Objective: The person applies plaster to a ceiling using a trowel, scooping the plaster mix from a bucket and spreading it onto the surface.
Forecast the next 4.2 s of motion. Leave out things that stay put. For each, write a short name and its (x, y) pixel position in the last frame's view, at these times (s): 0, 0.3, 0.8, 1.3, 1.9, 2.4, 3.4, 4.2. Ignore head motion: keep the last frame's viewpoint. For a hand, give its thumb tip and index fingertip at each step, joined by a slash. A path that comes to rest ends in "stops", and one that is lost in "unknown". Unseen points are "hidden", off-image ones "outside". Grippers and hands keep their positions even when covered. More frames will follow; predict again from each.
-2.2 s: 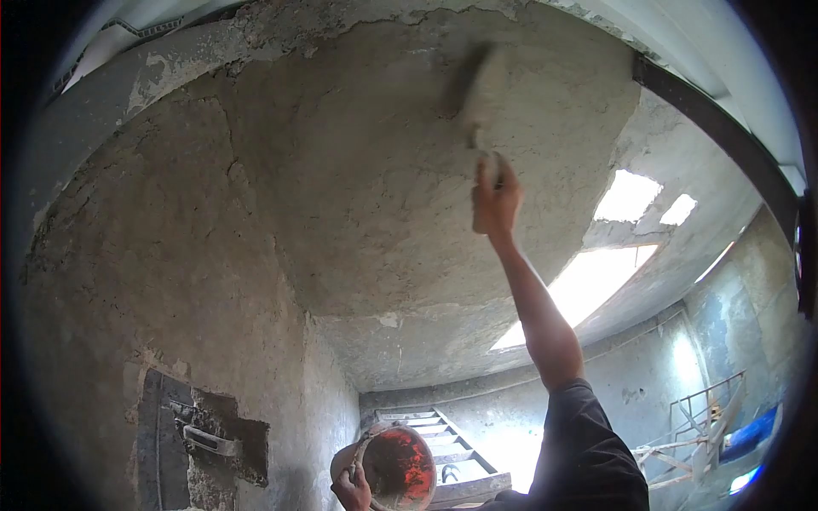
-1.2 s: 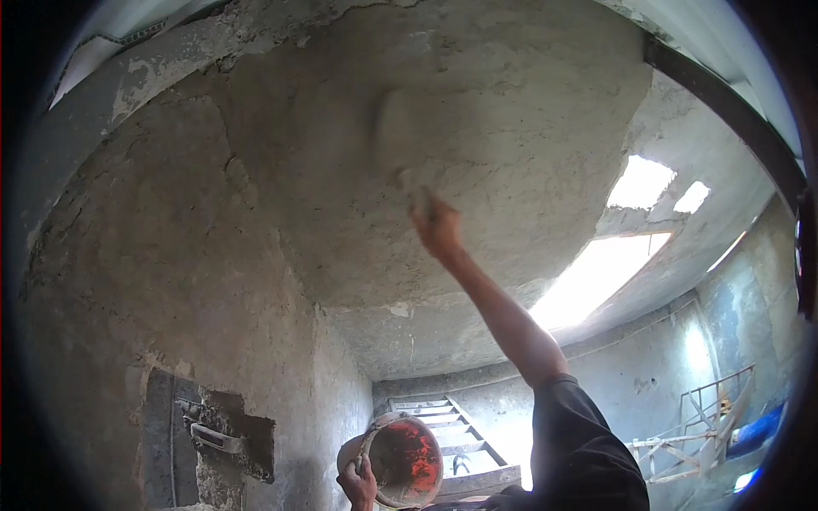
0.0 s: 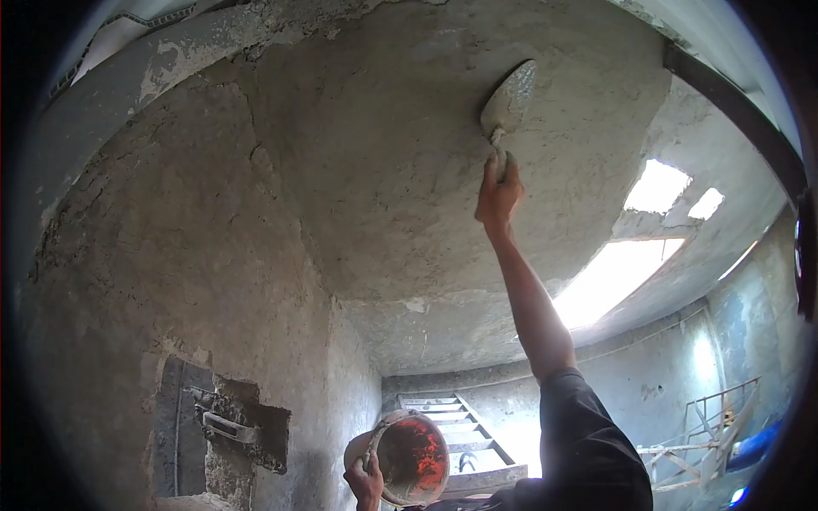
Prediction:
pointed masonry trowel: (505, 112) (382, 152) (466, 131) (522, 116) (492, 76) (417, 101) (388, 118) (456, 146)
right hand: (490, 159)/(503, 154) (407, 211)/(416, 191) (461, 186)/(475, 173) (503, 155)/(516, 152) (490, 134)/(500, 129) (441, 166)/(451, 148) (420, 173)/(427, 153) (459, 211)/(468, 196)

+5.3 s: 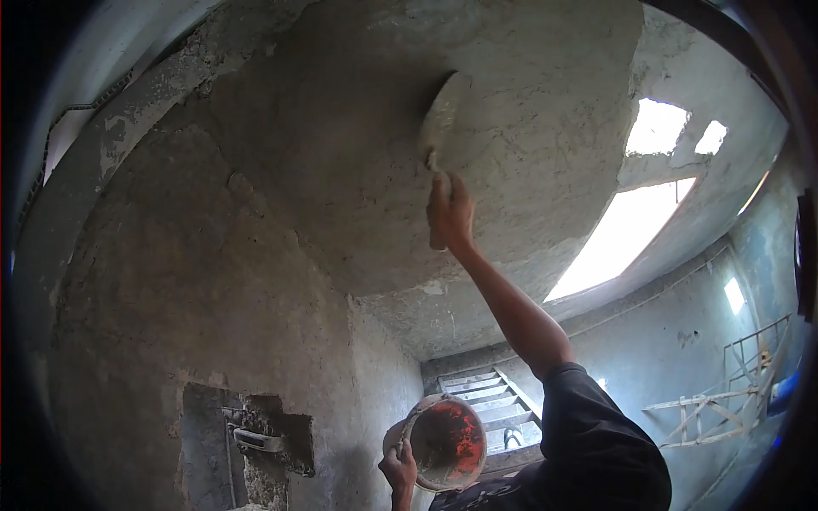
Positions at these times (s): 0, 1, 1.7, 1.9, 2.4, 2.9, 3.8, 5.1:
pointed masonry trowel: (438, 128) (409, 4) (432, 43) (420, 50) (380, 75) (366, 65) (411, 283) (507, 433)
orange plaster bucket: (440, 442) hidden hidden hidden (444, 438) (442, 440) (436, 447) (503, 456)
right hand: (439, 180)/(438, 180) (426, 60)/(445, 46) (460, 100)/(474, 88) (458, 108)/(466, 93) (432, 108)/(445, 95) (409, 108)/(420, 98) (442, 317)/(446, 317) (531, 440)/(531, 432)

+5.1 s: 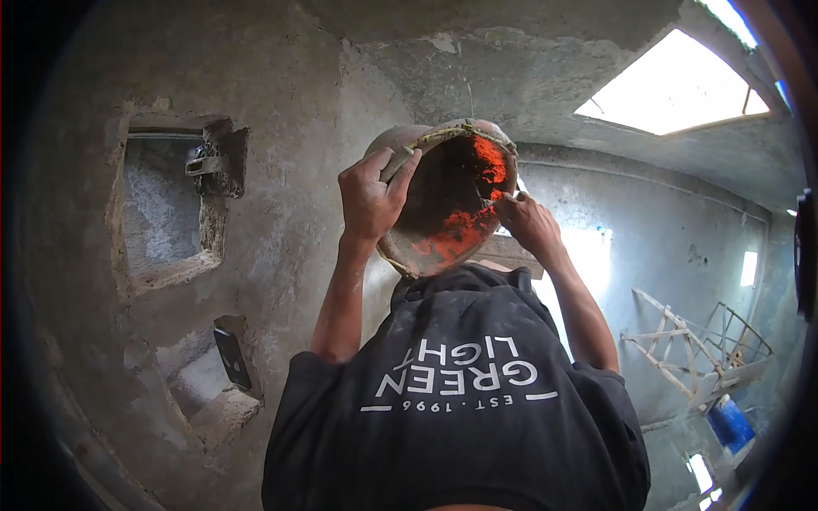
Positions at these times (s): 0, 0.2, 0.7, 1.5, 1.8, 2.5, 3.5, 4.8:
pointed masonry trowel: (476, 194) (474, 200) (445, 217) (489, 185) (501, 21) hidden hidden (527, 72)
orange plaster bucket: (444, 198) (451, 200) (466, 190) (466, 164) (444, 142) (394, 149) hidden (391, 151)
left hand: (414, 155)/(392, 174) (420, 153)/(395, 172) (422, 139)/(404, 154) (394, 129)/(397, 145) (391, 130)/(390, 140) (356, 144)/(361, 155) unknown
right hand: (501, 215)/(505, 206) (499, 220)/(499, 214) (489, 237)/(487, 228) (518, 224)/(522, 218) (519, 92)/(508, 89) unknown

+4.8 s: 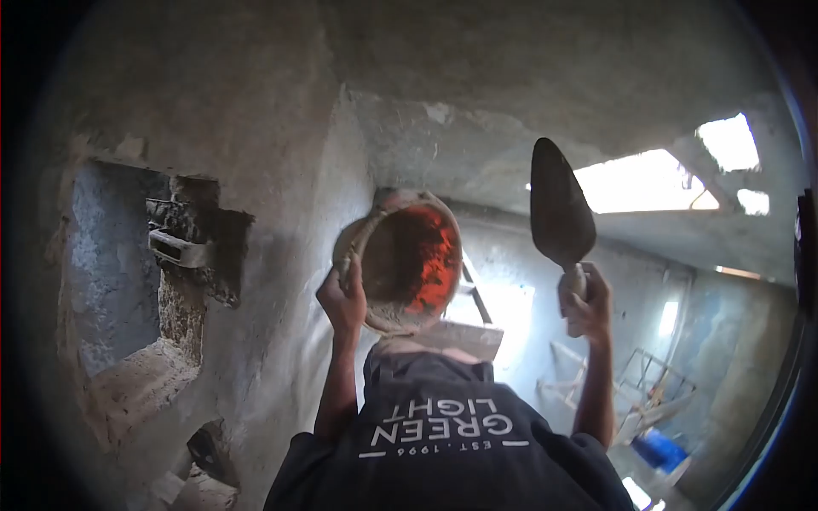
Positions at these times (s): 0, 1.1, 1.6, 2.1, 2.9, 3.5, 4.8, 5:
pointed masonry trowel: (564, 224) (491, 309) (498, 305) (517, 288) (468, 331) (478, 329) (502, 315) (497, 319)
orange plaster bucket: (403, 262) (451, 309) (481, 306) (457, 305) (462, 342) (483, 341) stops
left hand: (352, 259)/(352, 270) (405, 292)/(396, 295) (441, 291)/(421, 295) (416, 290)/(402, 298) (434, 313)/(410, 320) (453, 307)/(432, 311) (491, 307)/(451, 320) (489, 305)/(450, 319)
right hand: (562, 288)/(567, 269) (510, 360)/(510, 346) (505, 363)/(512, 341) (522, 350)/(523, 333) (503, 355)/(505, 345) (512, 366)/(515, 344) (534, 359)/(537, 339) (531, 360)/(533, 339)

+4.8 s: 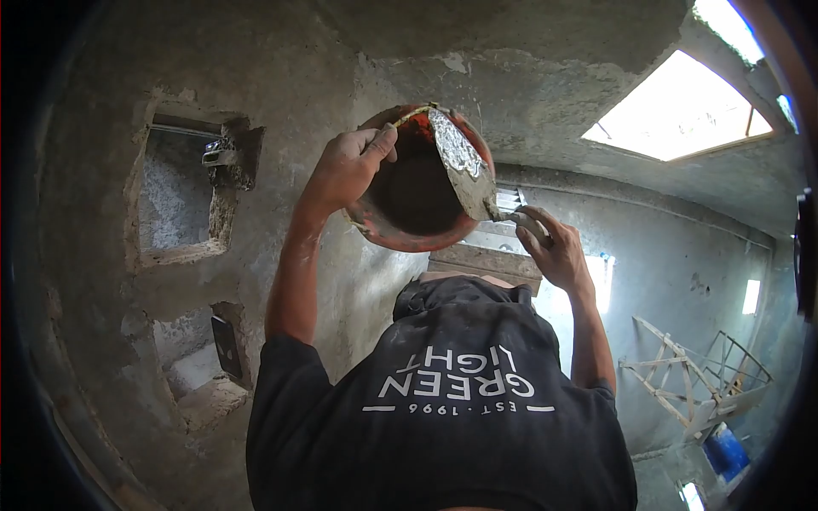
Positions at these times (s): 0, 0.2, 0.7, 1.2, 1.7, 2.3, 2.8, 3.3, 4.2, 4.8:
pointed masonry trowel: (468, 179) (461, 182) (465, 181) (455, 138) (416, 99) (514, 197) (503, 194) (497, 204) (474, 216) (484, 203)
orange plaster bucket: (419, 179) (418, 180) (428, 182) (430, 168) (432, 189) (443, 196) (446, 194) (439, 204) (412, 202) (417, 203)
left hand: (399, 130)/(386, 162) (400, 131)/(388, 163) (416, 132)/(398, 162) (413, 123)/(404, 152) (427, 141)/(408, 178) (431, 152)/(423, 188) (429, 150)/(412, 183) (443, 177)/(422, 188) (436, 168)/(424, 181) (444, 173)/(434, 191)
right hand: (519, 233)/(522, 212) (515, 233)/(516, 211) (522, 232)/(521, 209) (523, 177)/(518, 168) (469, 113)/(471, 108) (555, 244)/(549, 234) (556, 234)/(545, 246) (553, 231)/(566, 246) (497, 236)/(508, 253) (498, 213)/(506, 238)

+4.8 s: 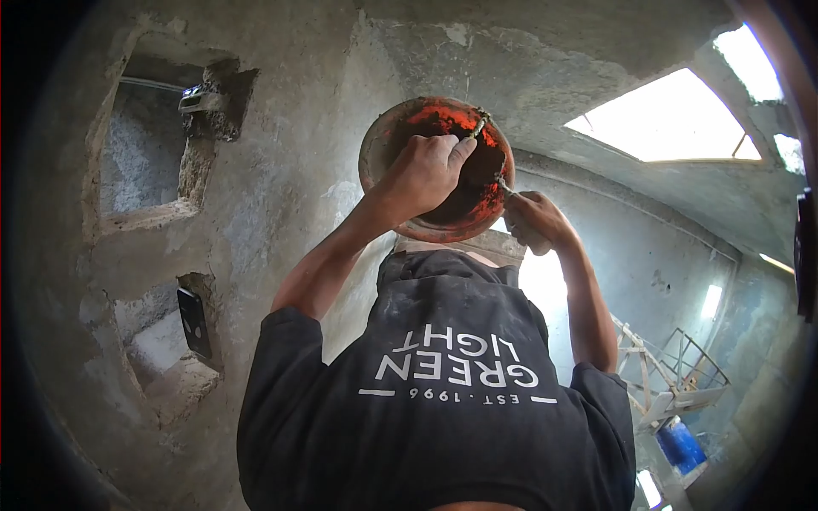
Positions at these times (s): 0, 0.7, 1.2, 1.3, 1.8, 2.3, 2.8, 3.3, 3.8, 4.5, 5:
pointed masonry trowel: (492, 179) (471, 150) (511, 209) (507, 207) (502, 185) (490, 182) (515, 214) (495, 185) (501, 202) (473, 170) (507, 210)
orange plaster bucket: (436, 170) (434, 164) (439, 179) (443, 178) (442, 168) (445, 181) (448, 183) (446, 182) (449, 184) (449, 184) (433, 172)
left hand: (472, 142)/(454, 160) (501, 190)/(490, 181) (508, 213)/(491, 209) (508, 219)/(497, 213) (529, 220)/(509, 217) (525, 237)/(513, 233) (517, 237)/(514, 231) (523, 241)/(515, 235) (520, 244)/(516, 231) (534, 249)/(522, 237) (491, 152)/(483, 148)
right hand: (508, 190)/(510, 216) (514, 196)/(512, 190) (521, 231)/(525, 244) (521, 234)/(525, 244) (523, 197)/(530, 212) (520, 220)/(525, 222) (538, 241)/(542, 243) (520, 218)/(524, 218) (517, 222)/(523, 230) (493, 190)/(502, 209) (520, 248)/(512, 235)

